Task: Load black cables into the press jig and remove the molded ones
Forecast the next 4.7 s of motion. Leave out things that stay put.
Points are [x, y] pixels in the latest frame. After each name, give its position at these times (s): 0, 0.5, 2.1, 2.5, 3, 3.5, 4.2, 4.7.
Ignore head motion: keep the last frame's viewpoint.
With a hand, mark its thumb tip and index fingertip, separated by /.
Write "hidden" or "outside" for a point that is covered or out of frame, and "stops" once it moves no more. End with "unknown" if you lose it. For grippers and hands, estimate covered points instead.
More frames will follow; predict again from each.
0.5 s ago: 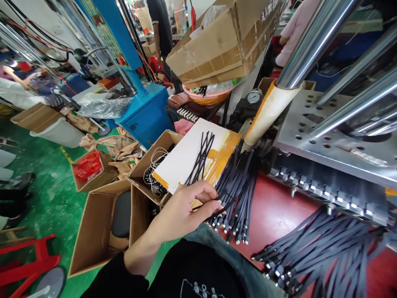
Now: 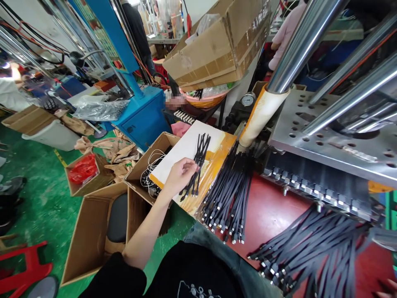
bunch of molded black cables: [316, 178] [316, 178] [282, 290] [253, 280] [203, 157] stops
left hand: [196, 166]/[195, 167] [201, 169]/[202, 158] outside outside [188, 171]/[184, 162] [227, 185]/[223, 190] [268, 266]/[250, 273] [254, 282]/[239, 281]

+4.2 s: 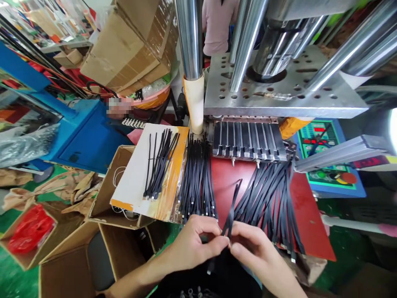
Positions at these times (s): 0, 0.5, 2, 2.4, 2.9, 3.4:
pair of flat black cables: [231, 217] [234, 210] [223, 192] [224, 140] [216, 137] [217, 134]
left hand: [227, 239]/[218, 253] [229, 255]/[218, 262] [237, 167]/[231, 177] [219, 123]/[220, 123] [215, 156]/[222, 150] [220, 151]/[222, 149]
right hand: [221, 238]/[222, 245] [227, 204]/[230, 221] [214, 201]/[224, 218] [225, 151]/[236, 164] [218, 130]/[227, 141] [219, 132]/[228, 139]

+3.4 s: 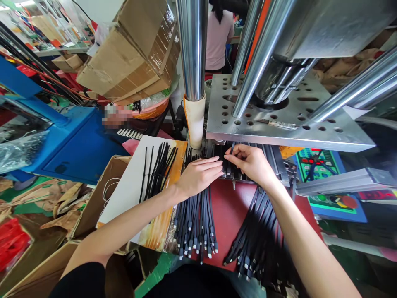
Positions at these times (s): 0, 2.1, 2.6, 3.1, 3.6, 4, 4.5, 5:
pair of flat black cables: hidden hidden hidden [231, 258] [235, 251] [241, 242] [242, 249] [243, 244]
left hand: [221, 173]/[223, 169] [210, 209]/[205, 212] unknown

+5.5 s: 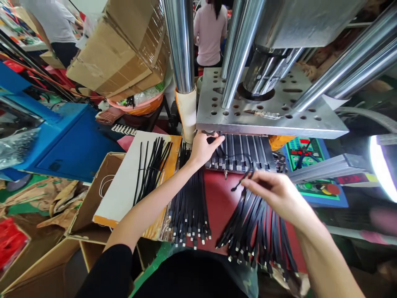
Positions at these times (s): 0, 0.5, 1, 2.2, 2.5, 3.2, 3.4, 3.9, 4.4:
pair of flat black cables: [239, 161] [230, 149] [228, 144] [230, 148] stops
pair of flat black cables: hidden hidden hidden hidden hidden [227, 221] [236, 237] [244, 232] [249, 234]
left hand: [220, 137]/[219, 138] [221, 170]/[229, 165] [232, 181]/[234, 161] [193, 192]/[192, 199] [207, 197]/[195, 208] [236, 260]/[221, 273] [235, 263]/[227, 263] [263, 235]/[245, 234] [273, 250]/[252, 237]
right hand: [237, 182]/[249, 195] [228, 147]/[231, 155] [239, 152]/[234, 149] [248, 217]/[252, 221] [250, 234]/[251, 243] [220, 263]/[217, 257] [232, 229]/[225, 244] [234, 235]/[234, 255] [236, 236]/[232, 257]

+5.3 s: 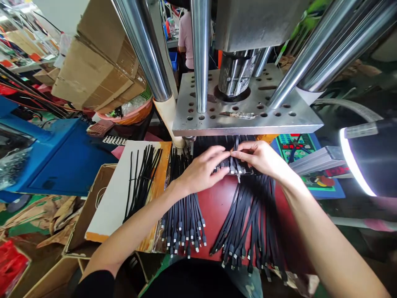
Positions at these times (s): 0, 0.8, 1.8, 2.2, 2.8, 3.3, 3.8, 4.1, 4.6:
pair of flat black cables: hidden hidden hidden hidden [209, 234] [226, 244] [248, 240] [241, 234] [258, 169]
left hand: [226, 163]/[229, 153] [239, 183]/[237, 160] [187, 201]/[186, 207] [191, 200]/[186, 205] [224, 266]/[209, 279] [236, 239]/[233, 230] [244, 229]/[247, 232] [252, 234]/[251, 236] [232, 139]/[232, 146]
right hand: [227, 149]/[238, 161] [247, 157]/[236, 152] [241, 220]/[245, 223] [251, 232]/[252, 238] [211, 274]/[215, 281] [220, 256]/[218, 270] [239, 246]/[233, 246] [228, 240]/[228, 258] [257, 199]/[270, 212]

